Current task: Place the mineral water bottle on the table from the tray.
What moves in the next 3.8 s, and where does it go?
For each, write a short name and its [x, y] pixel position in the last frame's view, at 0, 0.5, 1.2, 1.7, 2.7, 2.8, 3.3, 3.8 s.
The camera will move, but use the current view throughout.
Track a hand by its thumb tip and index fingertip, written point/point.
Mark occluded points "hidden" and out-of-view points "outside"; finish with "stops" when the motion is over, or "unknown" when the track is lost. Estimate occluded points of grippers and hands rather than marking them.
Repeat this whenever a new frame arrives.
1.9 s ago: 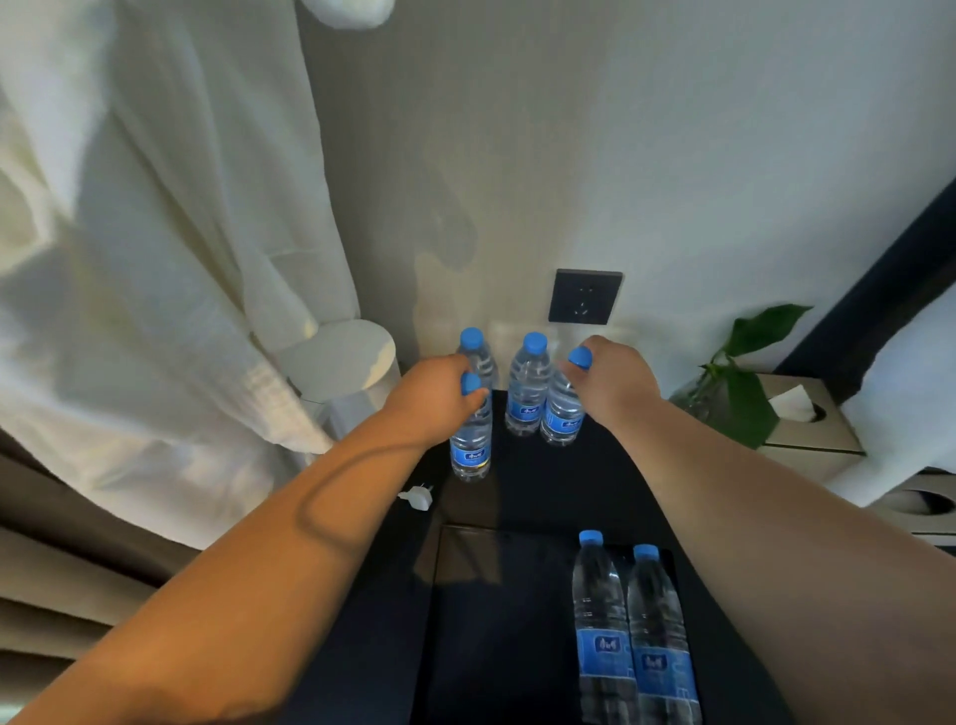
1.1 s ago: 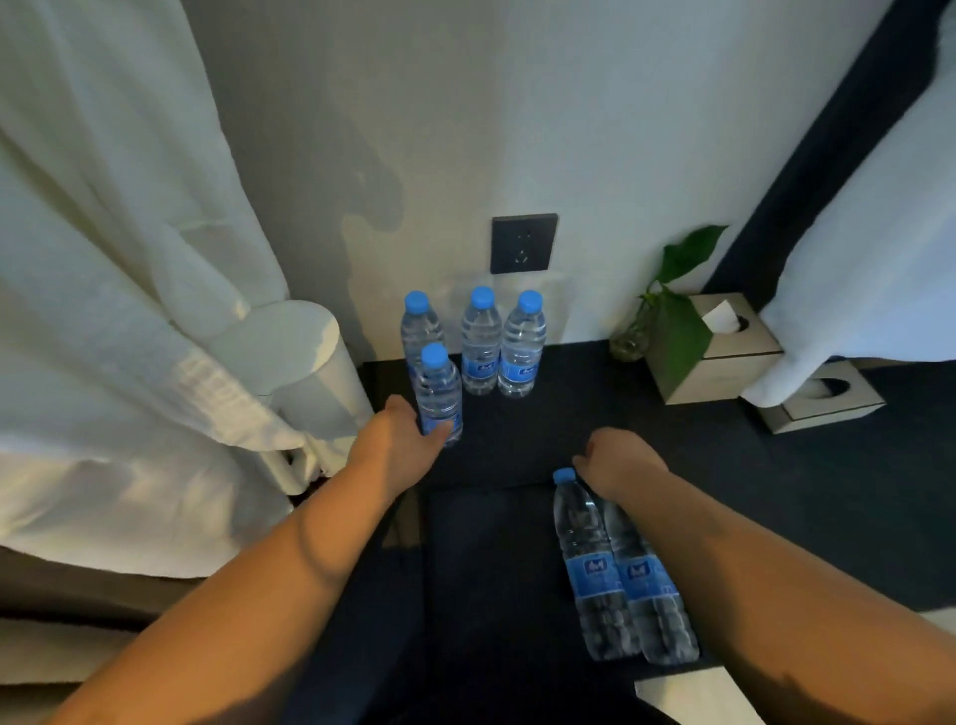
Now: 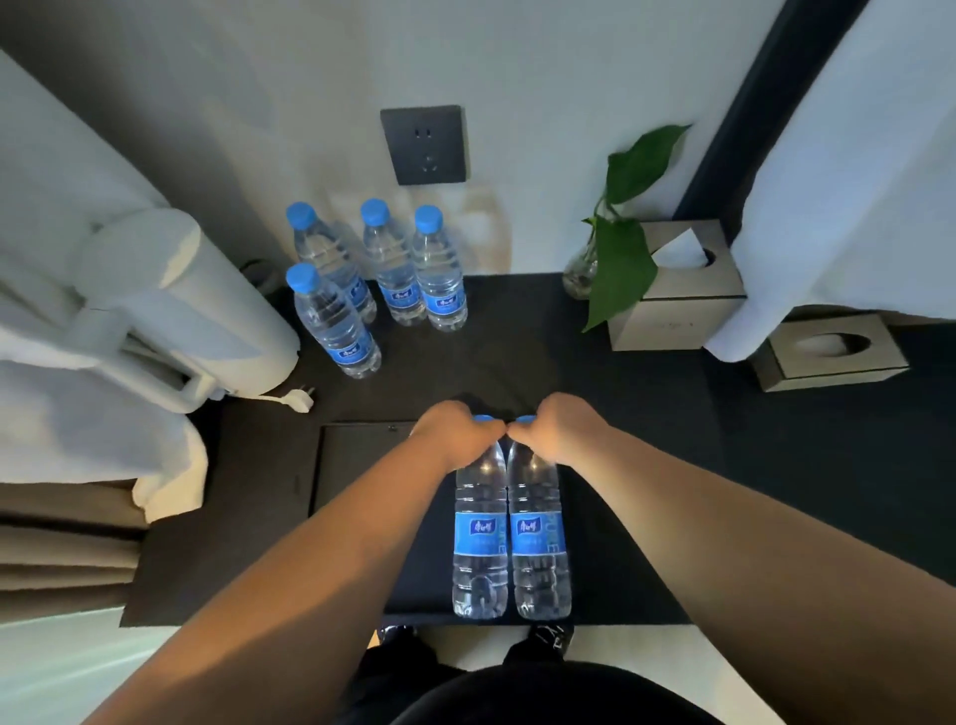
clear water bottle with blue cap and label: [481, 523] [476, 526] [383, 376] [382, 345] [381, 327] stops
clear water bottle with blue cap and label: [536, 522] [530, 532] [430, 384] [422, 329] [432, 319] stops
left hand: [501, 426]/[477, 445] [467, 430]/[455, 437] [386, 297]/[357, 297] [372, 291]/[360, 295] [312, 222]/[314, 213] [313, 220]/[317, 210] [328, 215]/[331, 203] [332, 222]/[333, 213]
right hand: [508, 427]/[538, 440] [490, 429]/[522, 433] [416, 327]/[416, 303] [420, 289]/[409, 273] [362, 224]/[388, 215] stops

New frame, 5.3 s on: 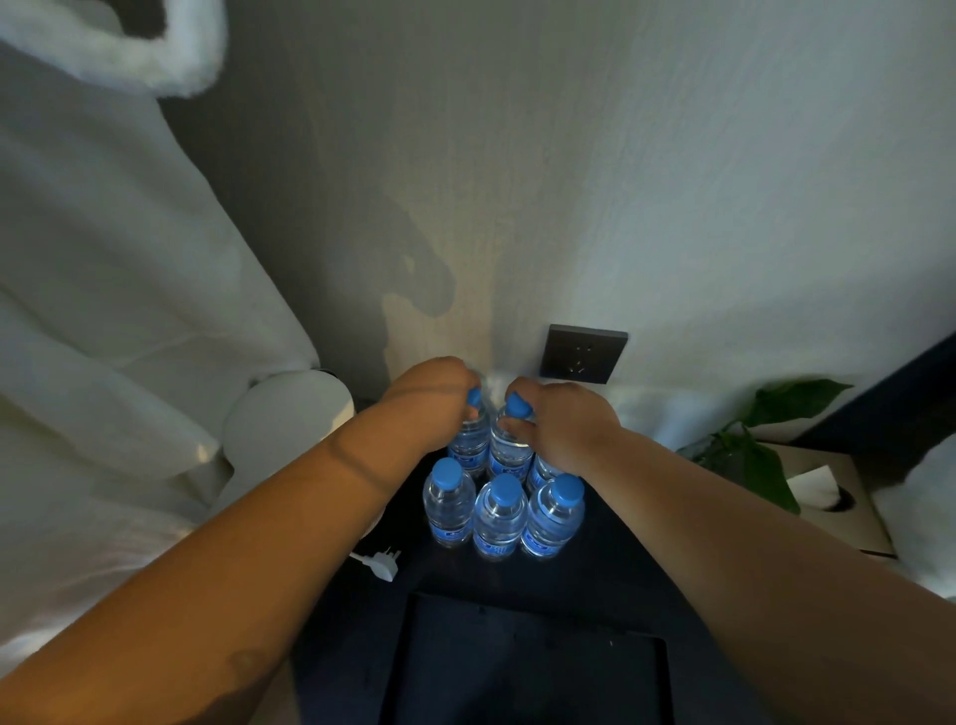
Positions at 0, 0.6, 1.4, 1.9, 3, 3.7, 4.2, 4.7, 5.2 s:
clear water bottle with blue cap and label: [544, 471] [544, 471] [544, 471] [544, 471] [570, 442] [570, 442] [569, 441] [562, 450] [561, 456]
clear water bottle with blue cap and label: [450, 504] [450, 504] [450, 504] [450, 504] [450, 504] [450, 504] [450, 504] [450, 504] [445, 533]
left hand: [473, 407]/[466, 397] [475, 404]/[469, 395] [474, 399]/[474, 382] [472, 401]/[468, 384] [522, 401]/[526, 385] [518, 404]/[523, 384] [519, 401]/[522, 381] [517, 414]/[513, 361] [459, 490]/[449, 473]
right hand: [500, 416]/[515, 397] [504, 406]/[512, 381] [525, 405]/[518, 394] [516, 407]/[516, 394] [569, 407]/[572, 395] [582, 412]/[577, 397] [584, 417]/[572, 398] [556, 406]/[571, 376] [490, 510]/[510, 472]

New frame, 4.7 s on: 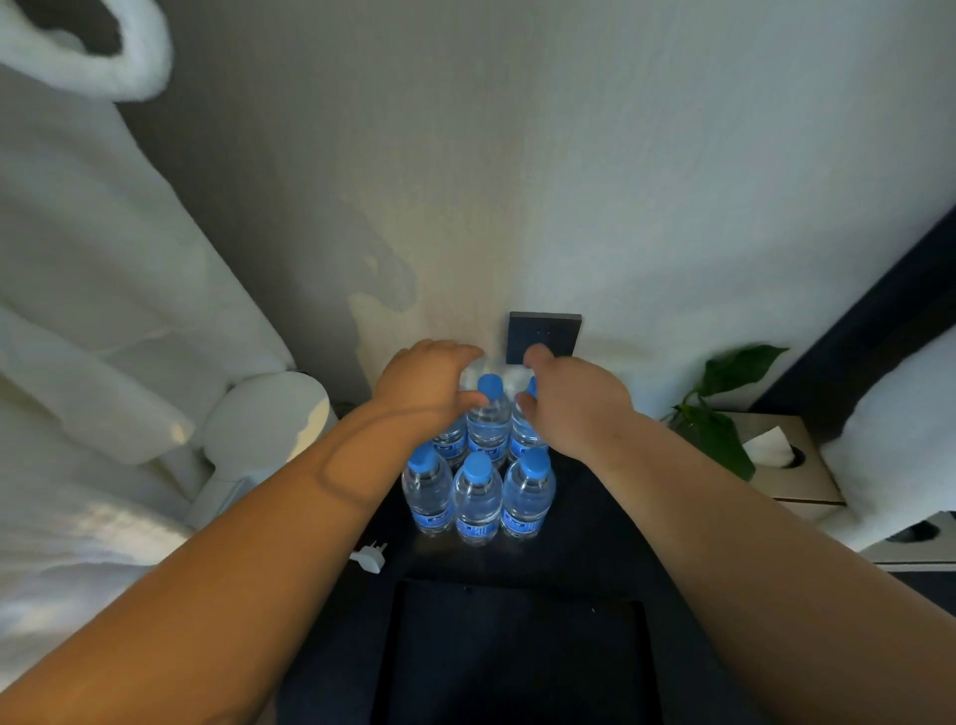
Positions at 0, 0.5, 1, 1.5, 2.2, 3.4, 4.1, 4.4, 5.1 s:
clear water bottle with blue cap and label: [429, 490] [431, 494] [433, 496] [432, 495] [433, 482] [434, 470] [436, 469] [440, 497] [440, 497]
clear water bottle with blue cap and label: [476, 498] [475, 504] [475, 506] [474, 509] [474, 492] [475, 476] [477, 476] [477, 476] [484, 486]
clear water bottle with blue cap and label: [527, 493] [527, 493] [527, 493] [527, 493] [527, 493] [527, 493] [527, 493] [531, 488] [532, 473]
left hand: [485, 399]/[479, 350] [434, 472]/[424, 458] [422, 473]/[433, 448] [423, 467]/[426, 450] [425, 454]/[432, 427] [425, 440]/[433, 415] [430, 439]/[432, 418] [467, 438]/[464, 404] [478, 455]/[488, 426]
right hand: [521, 388]/[533, 359] [464, 489]/[483, 454] [473, 479]/[490, 451] [466, 477]/[495, 460] [467, 446]/[491, 436] [473, 429]/[485, 414] [481, 448]/[504, 411] [514, 460]/[548, 446] [536, 442]/[548, 419]

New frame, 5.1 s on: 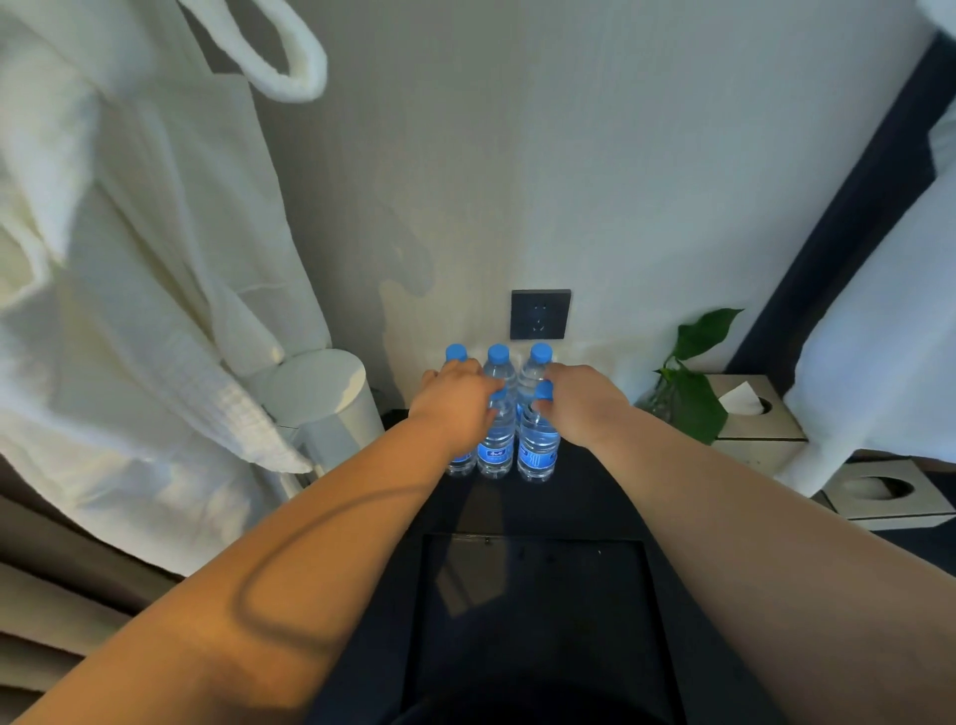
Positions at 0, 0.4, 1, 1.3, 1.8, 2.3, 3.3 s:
clear water bottle with blue cap and label: [462, 459] [462, 459] [462, 459] [456, 433] stops
left hand: [491, 405]/[498, 384] [480, 405]/[500, 383] [484, 398]/[498, 376] [460, 390]/[450, 374] [453, 392]/[446, 375] [456, 396]/[447, 391] [458, 395]/[448, 389]
right hand: [539, 395]/[548, 378] [530, 394]/[548, 373] [530, 393]/[546, 370] [533, 392]/[548, 372] [530, 391]/[546, 369] [496, 396]/[505, 361] [494, 392]/[496, 372]

